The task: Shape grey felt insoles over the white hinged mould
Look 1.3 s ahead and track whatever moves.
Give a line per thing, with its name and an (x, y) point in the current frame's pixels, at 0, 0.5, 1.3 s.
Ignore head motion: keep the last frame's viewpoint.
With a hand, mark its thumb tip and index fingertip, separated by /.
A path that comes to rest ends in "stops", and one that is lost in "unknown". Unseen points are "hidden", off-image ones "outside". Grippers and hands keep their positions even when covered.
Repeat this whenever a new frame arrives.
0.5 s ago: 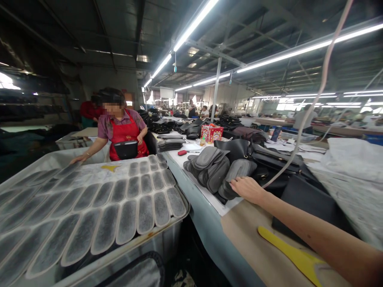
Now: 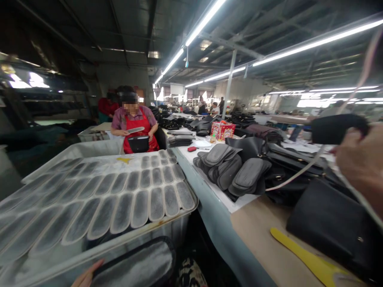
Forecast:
black oval leather panel: (338, 129) (271, 174) (126, 271)

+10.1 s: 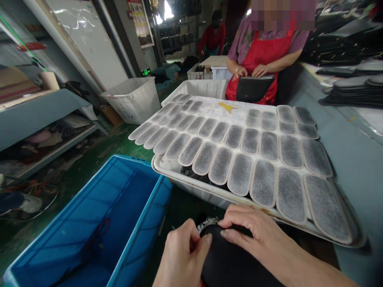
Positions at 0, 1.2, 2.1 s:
black oval leather panel: (239, 263) outside outside
left hand: (211, 232)/(198, 247) (206, 272)/(209, 234) outside/(199, 246)
right hand: (220, 229)/(224, 239) (232, 252)/(223, 248) outside/(280, 269)

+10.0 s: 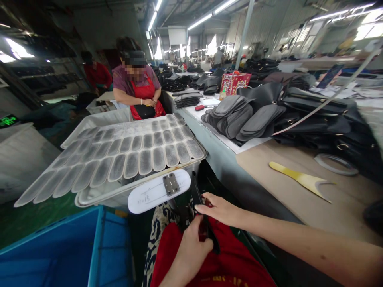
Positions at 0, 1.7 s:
black leather bag shell: (202, 214) (218, 220)
left hand: (209, 243)/(214, 221) (202, 248)/(203, 244)
right hand: (198, 208)/(200, 203) (231, 228)/(221, 230)

